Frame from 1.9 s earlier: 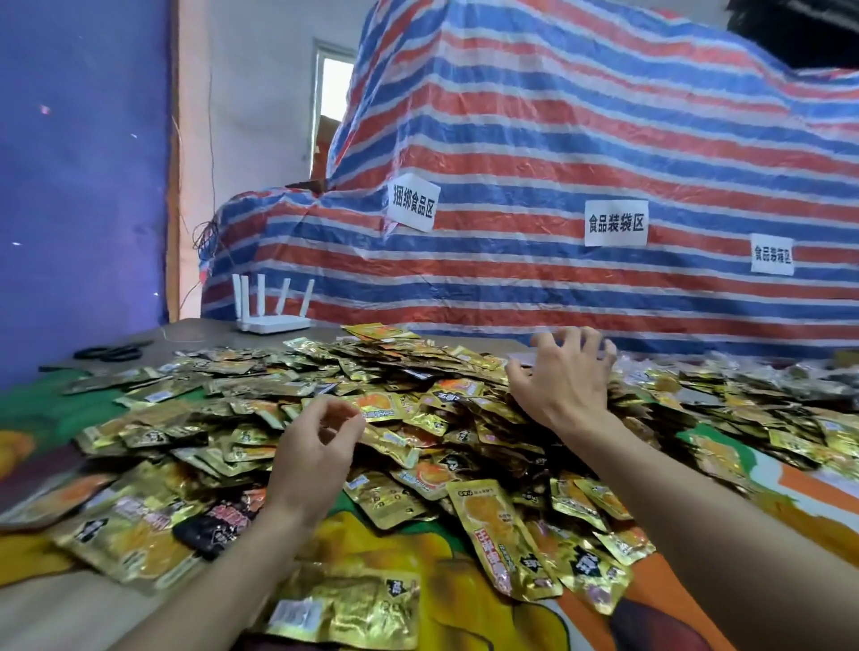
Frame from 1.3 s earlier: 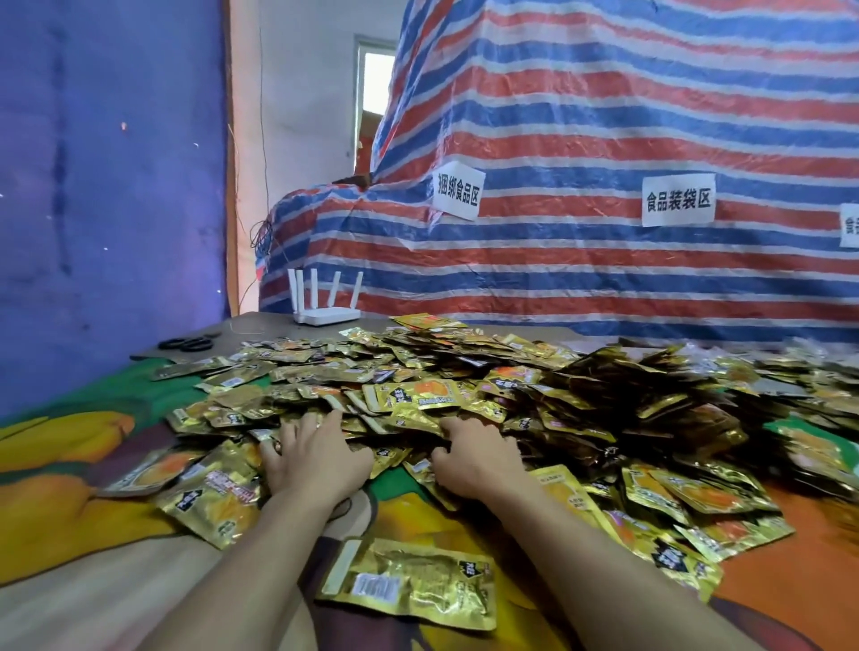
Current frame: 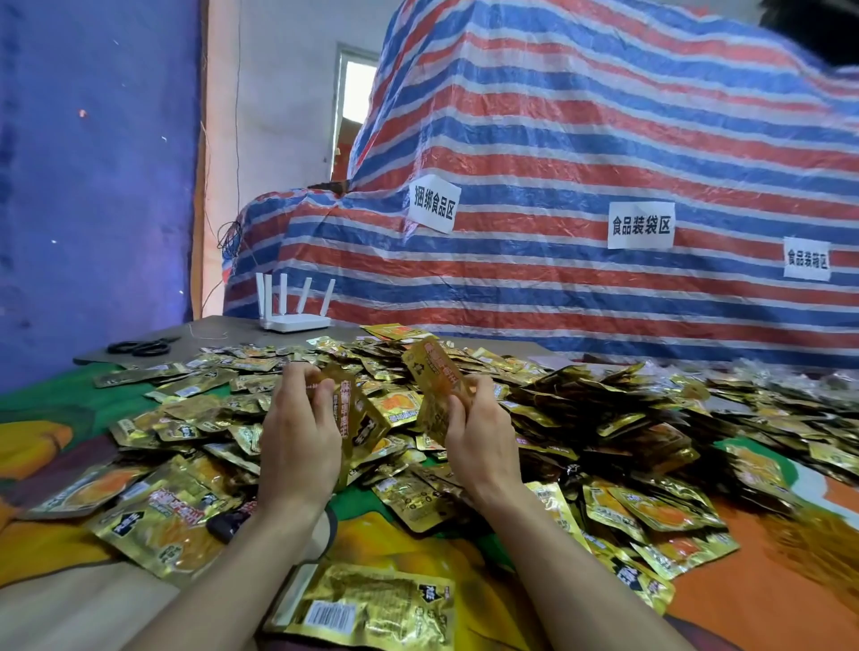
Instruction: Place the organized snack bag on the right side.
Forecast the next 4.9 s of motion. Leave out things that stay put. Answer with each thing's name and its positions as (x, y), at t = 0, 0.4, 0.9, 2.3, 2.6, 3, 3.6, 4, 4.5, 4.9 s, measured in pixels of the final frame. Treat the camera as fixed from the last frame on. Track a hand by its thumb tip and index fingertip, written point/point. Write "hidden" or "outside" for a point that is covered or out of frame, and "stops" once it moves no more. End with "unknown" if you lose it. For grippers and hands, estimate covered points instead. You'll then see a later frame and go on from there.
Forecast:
stack of gold snack bags: (352, 419) (354, 432) (366, 456) (334, 422) (392, 427) (380, 433) (400, 469) (415, 435) (428, 455) (432, 455)
left hand: (326, 377)/(324, 379) (371, 390)/(326, 364) (363, 398)/(362, 389) (344, 402)/(335, 391) (379, 429)/(373, 407) (386, 421)/(379, 401) (431, 473)/(428, 449) (453, 469)/(439, 450) (449, 500)/(441, 464) (452, 500)/(459, 456)
right hand: (452, 394)/(456, 382) (453, 387)/(440, 381) (400, 441)/(397, 442) (433, 425)/(438, 415) (423, 417)/(420, 401) (399, 403)/(365, 409) (415, 393)/(384, 424) (454, 386)/(448, 414) (803, 545)/(815, 543) (858, 542)/(849, 543)

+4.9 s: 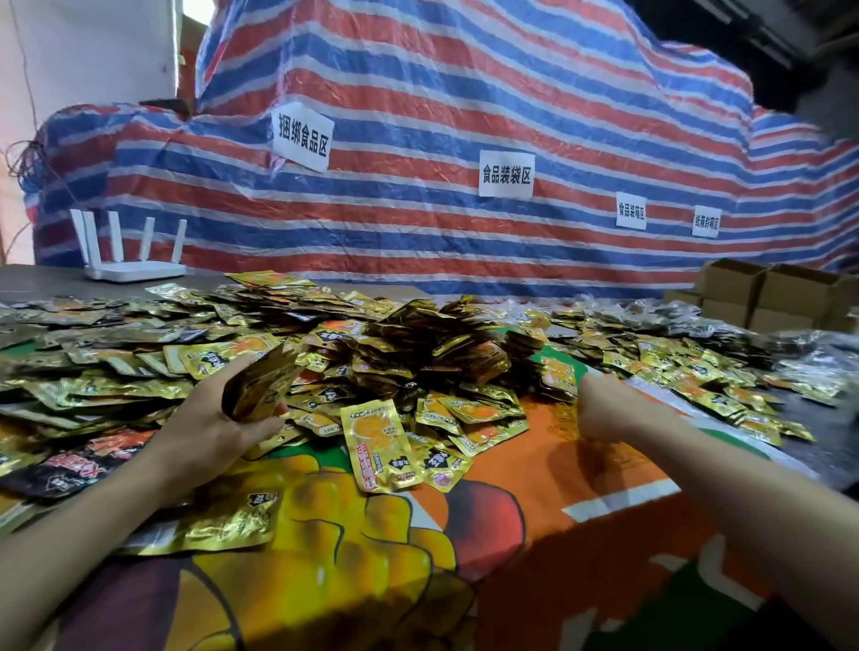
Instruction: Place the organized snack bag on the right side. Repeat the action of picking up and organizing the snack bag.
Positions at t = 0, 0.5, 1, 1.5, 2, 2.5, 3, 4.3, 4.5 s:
stack of gold snack bags: (264, 385) (262, 385) (234, 370) (200, 383) (184, 392) (186, 383) (159, 352) (349, 279) (407, 304)
yellow rubber band: hidden hidden hidden hidden (251, 375) (272, 342) (172, 353) hidden hidden
left hand: (289, 423)/(290, 383) (284, 423)/(280, 392) (276, 399)/(274, 386) (238, 369)/(248, 373) (224, 375)/(247, 363) (203, 359)/(223, 343) (191, 327)/(206, 338) (210, 342)/(245, 356) (184, 340)/(220, 351)
right hand: (598, 411)/(590, 413) (581, 397)/(573, 401) (472, 379)/(467, 388) (241, 349)/(244, 347) (282, 356)/(278, 359) (264, 351)/(258, 307) (180, 398)/(207, 338) (346, 292)/(371, 277) (358, 327)/(383, 311)

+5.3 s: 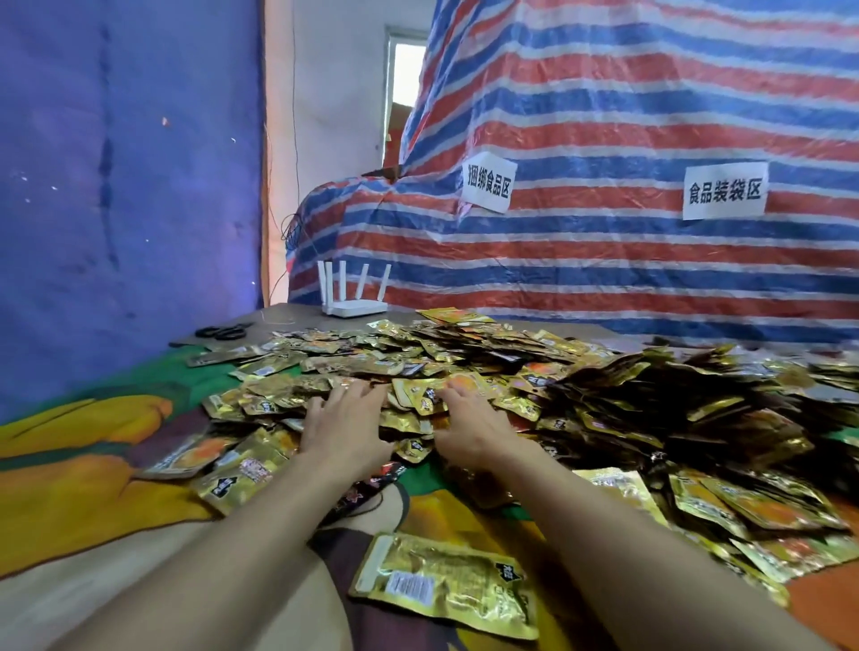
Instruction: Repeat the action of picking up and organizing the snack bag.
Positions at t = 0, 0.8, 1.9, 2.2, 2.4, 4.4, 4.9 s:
stack of gold snack bags: hidden (430, 373) (411, 398) (435, 399) (472, 410) (486, 426) (501, 430)
left hand: (381, 438)/(387, 388) (373, 360)/(365, 353) (419, 387)/(431, 400) (434, 399)/(444, 398) (463, 410)/(458, 397) (517, 468)/(502, 436) (528, 469)/(535, 449)
right hand: (437, 433)/(433, 388) (477, 348)/(472, 349) (492, 428)/(497, 400) (501, 392)/(499, 378) (498, 392)/(486, 374) unknown

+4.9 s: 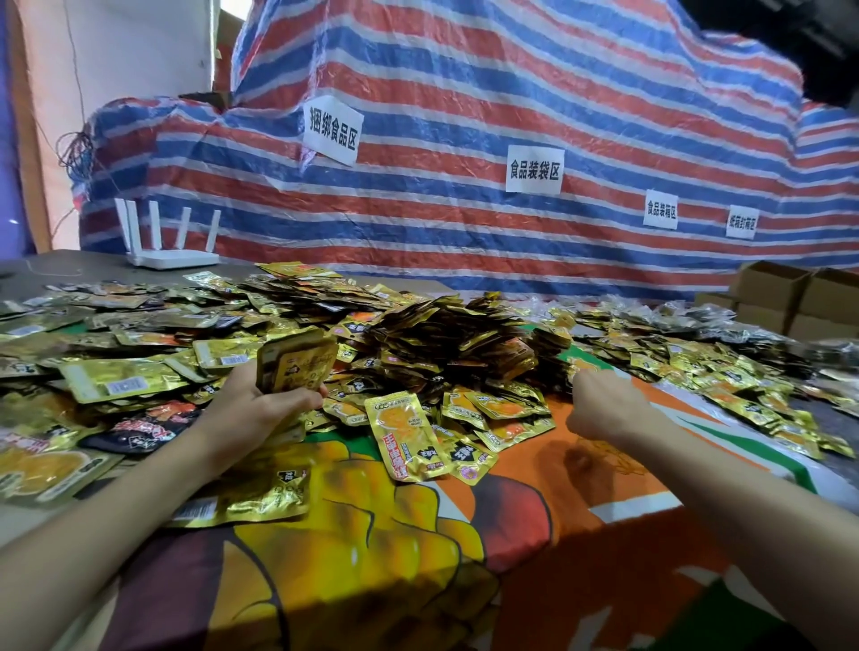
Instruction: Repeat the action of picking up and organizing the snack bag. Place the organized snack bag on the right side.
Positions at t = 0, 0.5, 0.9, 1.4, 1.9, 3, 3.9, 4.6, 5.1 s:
stack of gold snack bags: (297, 368) (262, 384) (251, 382) (255, 393) (253, 384) (241, 342) (308, 328) (444, 307) hidden
yellow rubber band: hidden (394, 352) (293, 347) (300, 360) (310, 366) (247, 343) hidden hidden hidden
left hand: (320, 398)/(327, 381) (294, 367)/(308, 355) (273, 357)/(292, 358) (282, 369)/(304, 369) (280, 358)/(300, 352) (255, 320)/(284, 340) (283, 327)/(322, 340) (275, 340)/(295, 348) (187, 382)/(185, 354)
right hand: (586, 407)/(584, 405) (392, 356)/(388, 347) (288, 355)/(304, 341) (306, 363)/(306, 353) (343, 345)/(342, 346) (244, 377)/(268, 328) (308, 358)/(321, 297) (412, 296)/(443, 292) (305, 409)/(324, 401)

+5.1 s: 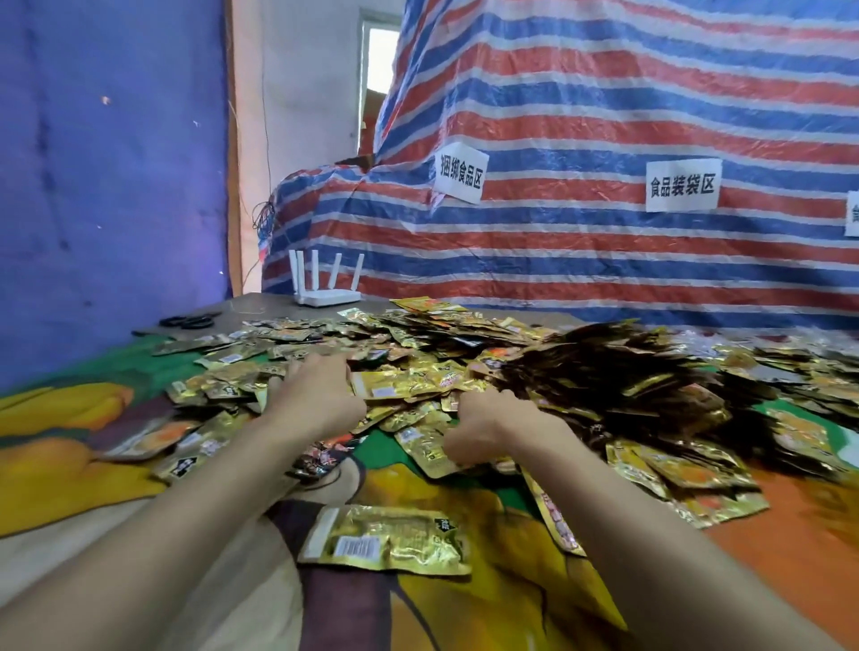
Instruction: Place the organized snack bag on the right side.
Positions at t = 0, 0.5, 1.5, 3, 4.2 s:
stack of gold snack bags: hidden hidden (432, 396) (417, 421) (418, 405)
left hand: (348, 412)/(346, 385) (352, 429)/(326, 409) (330, 408)/(333, 405) (374, 406)/(371, 382) (414, 412)/(413, 377)
right hand: (454, 449)/(470, 441) (438, 434)/(454, 432) (469, 378)/(460, 362) (439, 431)/(434, 394) (429, 406)/(408, 374)

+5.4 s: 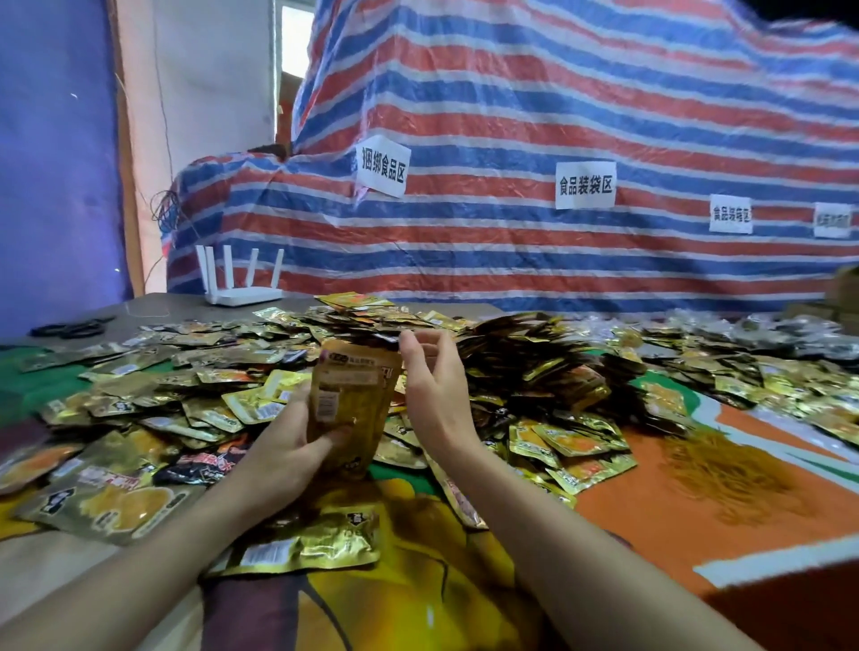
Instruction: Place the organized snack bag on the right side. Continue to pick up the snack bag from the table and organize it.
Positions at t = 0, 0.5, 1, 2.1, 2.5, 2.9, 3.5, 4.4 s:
stack of gold snack bags: (353, 405) (351, 402) (348, 400) (329, 406) (330, 407) (333, 418) (312, 397) (264, 375)
yellow rubber band: hidden hidden hidden hidden hidden hidden (354, 387) (288, 382)

